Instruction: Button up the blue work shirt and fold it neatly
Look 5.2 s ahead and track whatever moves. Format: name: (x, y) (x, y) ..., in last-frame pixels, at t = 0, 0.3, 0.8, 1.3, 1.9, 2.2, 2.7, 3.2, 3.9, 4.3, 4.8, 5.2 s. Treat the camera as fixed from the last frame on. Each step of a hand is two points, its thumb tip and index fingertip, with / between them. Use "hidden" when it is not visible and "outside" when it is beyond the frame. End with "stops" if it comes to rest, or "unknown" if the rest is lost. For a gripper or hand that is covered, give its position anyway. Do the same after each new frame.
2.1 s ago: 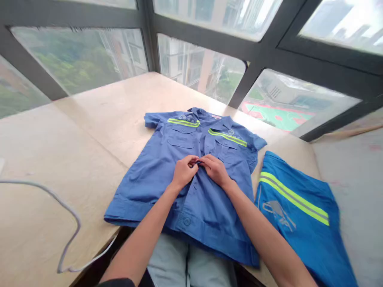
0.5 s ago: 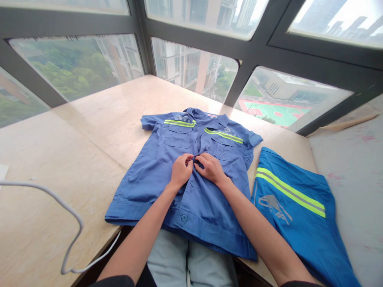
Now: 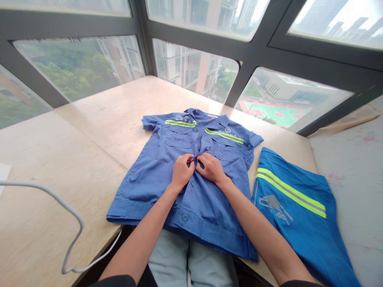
blue short-sleeved work shirt: (193, 172) (193, 172) (191, 171) (191, 172) (191, 174) (192, 174) (192, 173) (193, 165) stops
left hand: (191, 163)/(194, 158) (194, 163)/(195, 158) (191, 165)/(192, 154) (191, 169)/(189, 157) (174, 165)/(164, 153) (171, 164)/(161, 153) (191, 143)/(188, 138) (196, 147)/(195, 144) (197, 142)/(198, 143) (196, 141)/(200, 141) (197, 141)/(200, 140) (198, 139)/(200, 138)
right hand: (198, 163)/(197, 162) (199, 158)/(199, 162) (201, 156)/(202, 148) (199, 159)/(201, 148) (200, 161)/(203, 150) (201, 160)/(204, 149) (202, 157)/(203, 148) (205, 146)/(197, 144) (206, 146)/(198, 143) (205, 145)/(202, 145) (205, 143)/(201, 143) (205, 141)/(200, 142)

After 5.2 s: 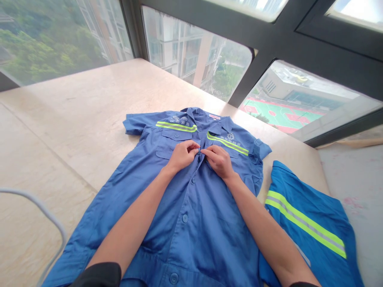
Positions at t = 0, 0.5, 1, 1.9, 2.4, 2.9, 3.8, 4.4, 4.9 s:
left hand: (197, 150)/(200, 149) (198, 151)/(199, 151) (203, 159)/(201, 152) (195, 157)/(199, 153) (195, 157)/(200, 154) (193, 153)/(198, 146) stops
right hand: (206, 152)/(199, 152) (205, 153)/(198, 151) (204, 153)/(198, 153) (202, 154)/(198, 154) (204, 153)/(204, 151) (201, 156)/(200, 157) (194, 138)/(198, 134) (203, 133)/(200, 131) (210, 137)/(204, 133)

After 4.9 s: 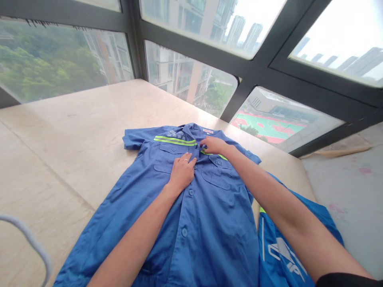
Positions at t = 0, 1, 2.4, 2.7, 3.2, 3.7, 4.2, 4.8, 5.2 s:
left hand: (192, 166)/(196, 160) (197, 148)/(196, 148) (200, 147)/(202, 147) (200, 146)/(201, 146) (202, 145)/(203, 145) (202, 149)/(203, 145) (199, 149)/(204, 147) (198, 149)/(202, 148) (198, 146)/(202, 142)
right hand: (206, 151)/(200, 147) (204, 147)/(200, 147) (205, 145)/(201, 146) (206, 147)/(202, 145) (207, 145)/(201, 143) (209, 144)/(201, 144) (207, 146)/(202, 147) (207, 147)/(203, 146) (214, 144)/(215, 136)

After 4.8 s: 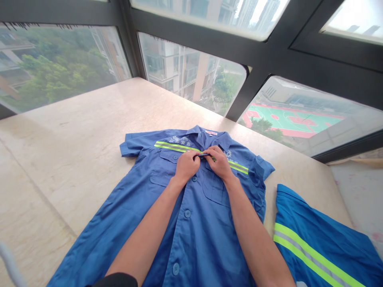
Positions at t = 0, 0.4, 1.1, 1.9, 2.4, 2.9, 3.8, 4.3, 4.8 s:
blue short-sleeved work shirt: (187, 213) (187, 213) (187, 213) (190, 211) (190, 208) (186, 204) (184, 205) stops
left hand: (197, 157)/(202, 155) (197, 154)/(201, 149) (202, 157)/(201, 152) (207, 164)/(200, 150) (207, 164)/(196, 149) (201, 155)/(194, 151) (187, 116)/(186, 124) (196, 123)/(194, 128) (184, 113)/(185, 116)
right hand: (206, 155)/(202, 155) (215, 151)/(217, 142) (205, 155)/(202, 148) (206, 152)/(210, 144) (217, 163)/(218, 154) (244, 168)/(253, 160) unknown

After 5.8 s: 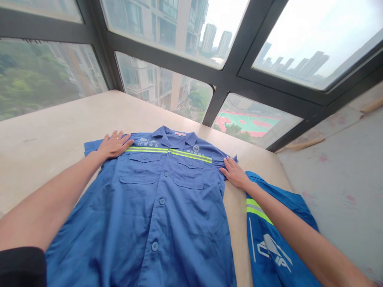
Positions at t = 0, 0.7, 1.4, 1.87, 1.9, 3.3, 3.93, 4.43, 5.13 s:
blue short-sleeved work shirt: (162, 203) (158, 200) (156, 206) (157, 216) (156, 217) (156, 213) (164, 213) (167, 220) (161, 217)
left hand: (131, 141)/(129, 135) (164, 153)/(164, 141) (194, 195)/(187, 178) outside/(238, 267) outside/(238, 271) outside (231, 178)/(226, 177) unknown
right hand: (221, 169)/(224, 160) (231, 170)/(237, 161) (228, 174)/(230, 173) (230, 178)/(233, 175) (230, 178)/(233, 175) (236, 161)/(239, 162) (250, 172)/(247, 166) (215, 171)/(210, 164) (224, 192)/(223, 185)

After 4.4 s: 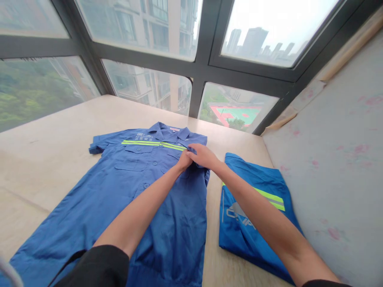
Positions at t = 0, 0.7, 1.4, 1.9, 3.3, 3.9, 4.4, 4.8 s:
blue short-sleeved work shirt: (144, 193) (142, 193) (146, 188) (146, 189) (149, 191) (149, 190) (155, 190) (151, 190)
right hand: (190, 153)/(187, 148) (201, 171)/(201, 165) (210, 169)/(207, 167) (203, 176)/(207, 174) (210, 205)/(205, 195) (192, 187)/(197, 187) (119, 157)/(119, 144) (123, 155)/(125, 147)

